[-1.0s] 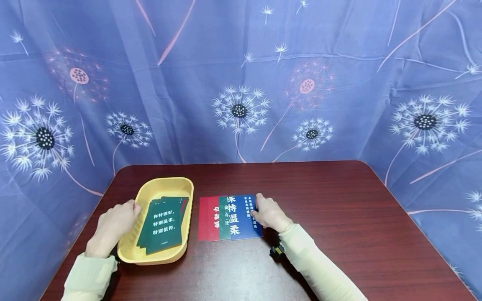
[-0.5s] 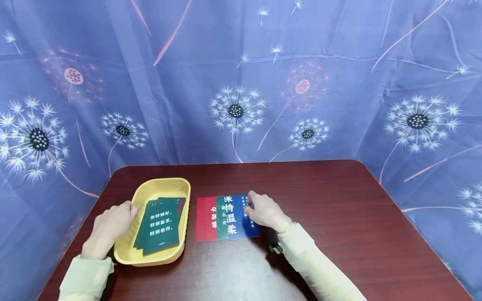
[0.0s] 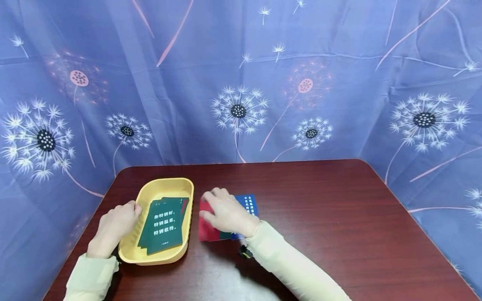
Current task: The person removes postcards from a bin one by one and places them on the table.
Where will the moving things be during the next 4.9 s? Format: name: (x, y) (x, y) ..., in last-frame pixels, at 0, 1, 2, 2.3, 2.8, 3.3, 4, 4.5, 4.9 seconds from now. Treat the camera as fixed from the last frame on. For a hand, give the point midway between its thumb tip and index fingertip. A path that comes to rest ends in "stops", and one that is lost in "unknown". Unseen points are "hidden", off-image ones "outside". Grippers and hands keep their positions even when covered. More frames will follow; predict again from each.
green postcard with three lines of white text: (163, 225) (163, 225) (158, 227) (159, 225) (155, 223) (156, 220) (187, 194) (241, 200) (250, 208)
right hand: (205, 209) (164, 214) (159, 213) (162, 209) (164, 207) (164, 201) (198, 182) (251, 190) (261, 199)

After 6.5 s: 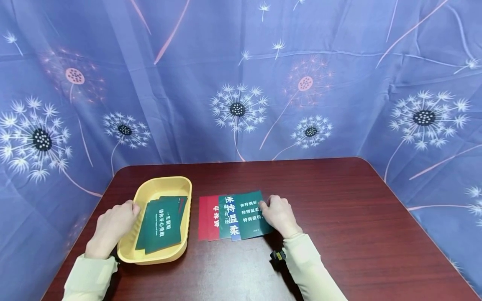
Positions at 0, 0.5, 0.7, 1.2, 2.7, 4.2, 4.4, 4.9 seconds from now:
green postcard with sideways white text: (163, 224) (163, 224) (163, 224) (163, 224) (159, 225) (154, 214) (155, 219) (155, 215)
blue postcard with a three-line white quote: hidden hidden hidden hidden hidden (150, 240) (163, 233) (163, 233)
right hand: (266, 205) (256, 201) (241, 203) (189, 214) (159, 221) (165, 208) (165, 210) (164, 204)

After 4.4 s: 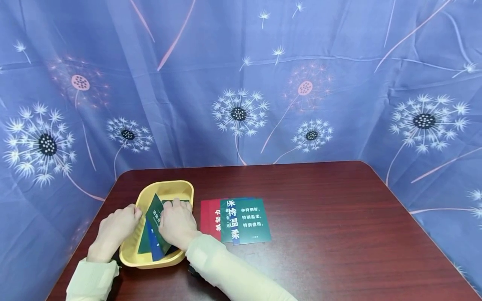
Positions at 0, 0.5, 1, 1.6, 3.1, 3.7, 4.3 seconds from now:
green postcard with sideways white text: (157, 222) (157, 218) (180, 210) (226, 203) (262, 218) stops
right hand: (167, 213) (166, 207) (191, 202) (237, 195) (272, 207) (274, 209) (278, 206)

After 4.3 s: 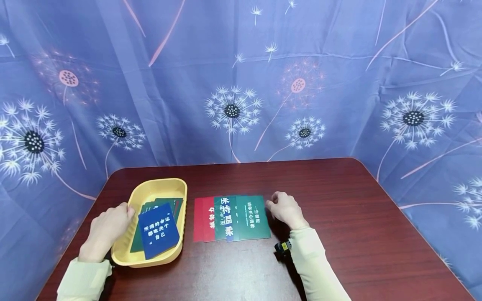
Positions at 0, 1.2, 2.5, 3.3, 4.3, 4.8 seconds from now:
blue postcard with a three-line white quote: (158, 230) (158, 230) (156, 231) (147, 230) (144, 224) (150, 213)
right hand: (271, 203) (215, 197) (162, 203) (163, 205) (155, 216) (164, 214)

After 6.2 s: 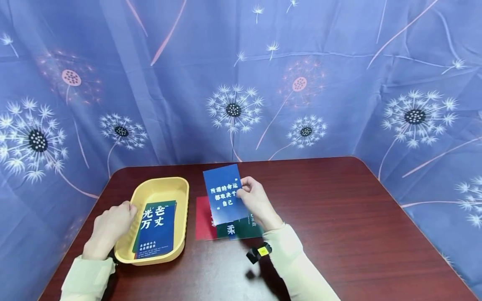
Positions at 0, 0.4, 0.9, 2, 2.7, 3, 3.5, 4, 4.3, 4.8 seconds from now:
blue postcard with a three-line white quote: (225, 194) (247, 201) (262, 206) (260, 213) (259, 214) stops
right hand: (240, 190) (261, 198) (273, 202) (276, 205) (280, 200) (274, 193) (241, 190) (178, 206) (156, 210) (159, 207)

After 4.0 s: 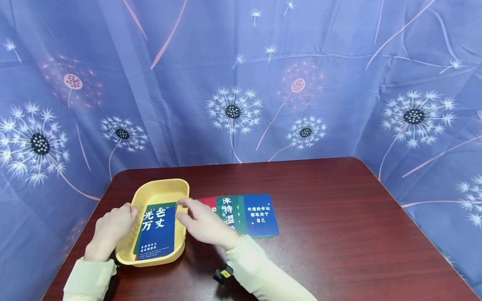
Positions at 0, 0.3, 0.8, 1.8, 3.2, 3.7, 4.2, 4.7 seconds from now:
blue postcard with four large white characters: (157, 232) (157, 232) (155, 232) (151, 230) (157, 213) (186, 202) (239, 192) (274, 196)
right hand: (179, 207) (156, 211) (159, 209) (162, 214) (170, 209) (200, 198) (249, 189) (283, 193)

